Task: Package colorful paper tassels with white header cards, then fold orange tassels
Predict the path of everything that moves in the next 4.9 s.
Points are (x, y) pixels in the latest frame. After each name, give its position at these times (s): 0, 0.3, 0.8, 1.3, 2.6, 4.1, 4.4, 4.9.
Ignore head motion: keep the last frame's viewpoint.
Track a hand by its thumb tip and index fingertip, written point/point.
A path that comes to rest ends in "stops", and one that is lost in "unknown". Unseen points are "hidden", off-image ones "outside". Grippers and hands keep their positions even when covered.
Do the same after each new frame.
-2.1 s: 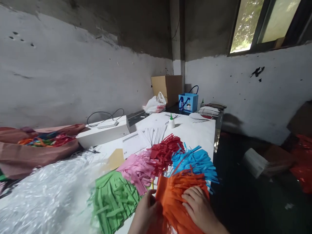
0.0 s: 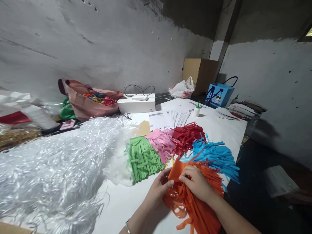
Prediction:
orange fringed tissue paper sheet: hidden hidden hidden hidden (186, 184) (195, 158) (218, 137) outside
left hand: (174, 181)/(175, 170) (175, 182)/(175, 169) (175, 181)/(175, 170) (174, 181)/(174, 169) (175, 180)/(175, 170) (177, 186)/(178, 187) (171, 169)/(165, 174) (211, 211)/(197, 162)
right hand: (180, 177)/(182, 184) (180, 175)/(183, 181) (184, 178)/(179, 182) (179, 180)/(180, 186) (180, 173)/(179, 176) (196, 133)/(198, 133) (234, 117)/(234, 117) (243, 226)/(219, 219)

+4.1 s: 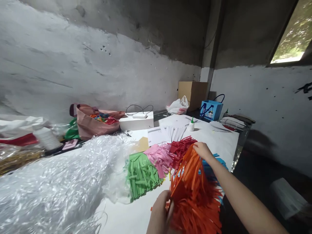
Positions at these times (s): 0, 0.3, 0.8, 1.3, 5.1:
orange fringed tissue paper sheet: (191, 170) (209, 148) (204, 226) outside outside
left hand: (173, 198)/(175, 199) (168, 182)/(163, 188) (193, 201)/(181, 163) unknown
right hand: (190, 146)/(192, 146) (219, 130)/(220, 130) (205, 199)/(189, 193) outside outside

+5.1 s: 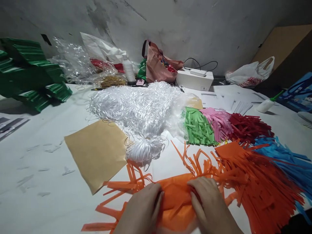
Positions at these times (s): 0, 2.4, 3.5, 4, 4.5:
orange fringed tissue paper sheet: (175, 200) (175, 197) (172, 200) (167, 198) (174, 191)
left hand: (159, 193)/(158, 210) (164, 203)/(167, 201) (153, 196)/(155, 206) (154, 190)/(154, 198) (170, 206)/(171, 214)
right hand: (197, 191)/(188, 187) (191, 177)/(185, 177) (191, 193)/(187, 200) (179, 197)/(175, 199) (180, 202)/(175, 205)

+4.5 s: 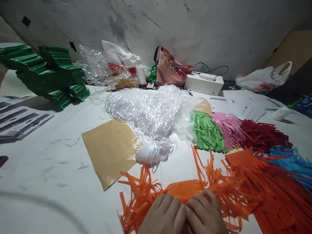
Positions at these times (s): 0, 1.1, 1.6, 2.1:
orange fringed tissue paper sheet: (182, 196) (177, 201) (176, 202) (180, 203)
left hand: (179, 211)/(179, 219) (165, 201)/(168, 210) (168, 203)/(172, 209) (165, 195)/(165, 201)
right hand: (190, 208)/(183, 211) (187, 202)/(182, 210) (184, 202)/(181, 210) (200, 196)/(197, 202)

